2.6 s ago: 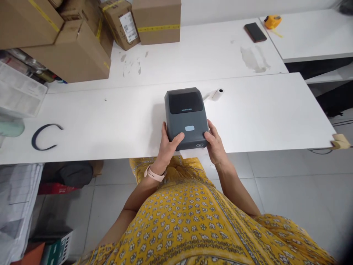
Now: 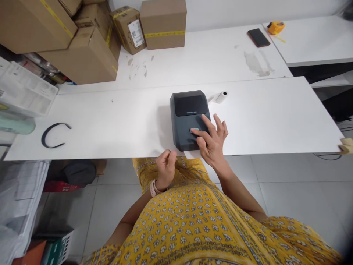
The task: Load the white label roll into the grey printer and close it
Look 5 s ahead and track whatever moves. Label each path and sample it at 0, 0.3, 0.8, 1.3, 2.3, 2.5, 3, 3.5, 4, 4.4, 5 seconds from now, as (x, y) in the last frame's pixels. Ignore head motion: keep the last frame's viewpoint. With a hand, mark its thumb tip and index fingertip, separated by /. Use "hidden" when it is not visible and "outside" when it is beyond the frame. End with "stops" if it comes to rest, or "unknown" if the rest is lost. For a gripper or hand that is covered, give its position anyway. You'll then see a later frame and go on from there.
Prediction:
grey label printer: (190, 120) (190, 120) (191, 121) (192, 120) (188, 100) (188, 99) (189, 97) (189, 94) (189, 96) stops
large white label roll: hidden hidden hidden hidden (188, 116) (188, 116) (186, 116) (189, 117) (227, 116) (220, 112) (226, 113)
left hand: (175, 150)/(176, 161) (185, 149)/(176, 131) (180, 147)/(172, 127) (178, 145)/(172, 127) (177, 122)/(168, 115) (177, 123)/(172, 115) (175, 123)/(174, 115) (175, 123)/(175, 116) (174, 124)/(176, 115) stops
right hand: (199, 138)/(191, 131) (197, 138)/(191, 131) (220, 136)/(212, 116) (222, 136)/(212, 115) unknown

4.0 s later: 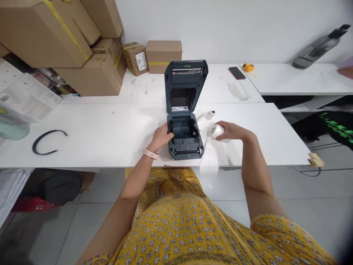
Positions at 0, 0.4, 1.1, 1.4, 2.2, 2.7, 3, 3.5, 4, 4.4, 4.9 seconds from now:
grey label printer: (184, 112) (184, 112) (184, 113) (184, 112) (185, 112) (186, 113) (186, 113) (184, 114) (186, 127) (186, 132) (185, 132)
large white label roll: (217, 131) (211, 127) (216, 127) stops
small white paper roll: (210, 115) (210, 115) (210, 115) (210, 115) (183, 131) (185, 135) stops
left hand: (170, 135)/(172, 128) (171, 135)/(173, 127) (171, 135)/(173, 126) (171, 135)/(173, 127) (171, 135)/(172, 126) (176, 132)/(168, 119) (179, 147)/(188, 136) (186, 159)/(188, 162) (183, 162)/(189, 163) (185, 167)/(187, 167) (182, 162)/(183, 155)
right hand: (217, 138)/(214, 127) (209, 134)/(209, 120) (211, 135)/(214, 120) (223, 117)/(221, 112) (180, 135)/(180, 129) (180, 135)/(178, 135) (181, 134)/(179, 135) (204, 64)/(202, 42) (204, 133)/(197, 120) (198, 153)/(192, 143) (200, 162)/(190, 148)

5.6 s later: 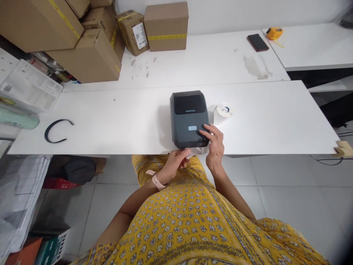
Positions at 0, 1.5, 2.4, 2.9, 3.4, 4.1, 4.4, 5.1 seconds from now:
grey label printer: (190, 120) (189, 111) (191, 97) stops
large white label roll: (222, 114) (222, 114) (222, 114) (222, 114) (222, 114) (222, 114) (222, 114) (290, 111)
small white paper roll: (186, 124) (186, 124) (189, 120) (187, 119) (198, 107) (206, 100) (208, 103) (208, 103)
left hand: (190, 148)/(189, 161) (167, 111)/(162, 102) (179, 121)/(172, 108) (174, 123)/(174, 109) (174, 123)/(174, 109) stops
right hand: (213, 143)/(199, 131) (224, 84)/(218, 47) (189, 118)/(183, 116) (185, 118)/(180, 119) (198, 113)/(192, 106) (204, 106)/(206, 98) (215, 99)/(212, 92) unknown

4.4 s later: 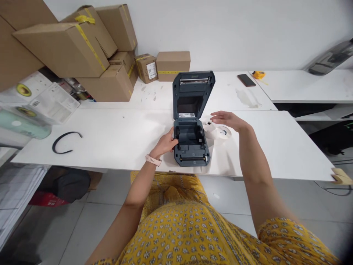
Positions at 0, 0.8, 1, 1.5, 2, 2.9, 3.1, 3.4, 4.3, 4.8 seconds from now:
grey label printer: (191, 120) (192, 120) (191, 120) (192, 118) (192, 120) (192, 137) (193, 139) stops
large white label roll: (221, 135) (275, 138) (300, 140) (189, 132) (187, 136) (189, 141) hidden hidden hidden hidden
left hand: (177, 141)/(175, 127) (177, 141)/(176, 127) (177, 141)/(176, 127) (182, 140)/(174, 127) (180, 141)/(174, 127) (191, 166)/(194, 165) (187, 174)/(192, 176) (189, 182)/(194, 179) (184, 169)/(184, 159) (188, 169)/(181, 176)

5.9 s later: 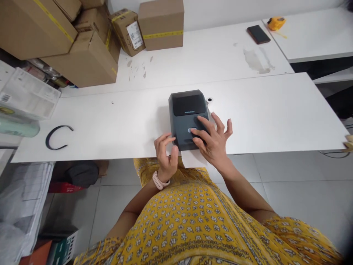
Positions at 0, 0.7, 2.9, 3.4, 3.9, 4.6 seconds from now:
grey label printer: (189, 120) (190, 120) (188, 97) stops
large white label roll: hidden hidden hidden (230, 104) (217, 121) (217, 121)
small white paper roll: (209, 102) (209, 102) (209, 102) (209, 102) (205, 101) (203, 122)
left hand: (174, 146)/(175, 139) (177, 145)/(172, 128) (172, 123)/(171, 114) stops
right hand: (193, 136)/(190, 132) (212, 140)/(212, 120) unknown

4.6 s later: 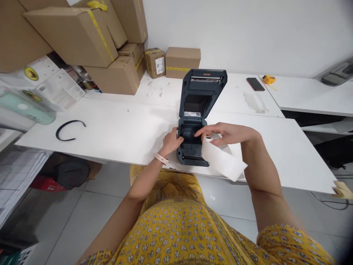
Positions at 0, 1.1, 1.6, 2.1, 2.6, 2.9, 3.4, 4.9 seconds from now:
grey label printer: (196, 119) (197, 119) (198, 119) (198, 119) (197, 120) (197, 134) (195, 138) (195, 139)
small white paper roll: (208, 141) hidden hidden (193, 140) (194, 142) (194, 142) hidden hidden
left hand: (180, 138)/(179, 129) (184, 138)/(179, 129) (184, 139)/(182, 128) (194, 151)/(195, 151) (195, 168)/(198, 170) (191, 169)/(197, 170) (192, 168)/(196, 162) (189, 168)/(185, 181)

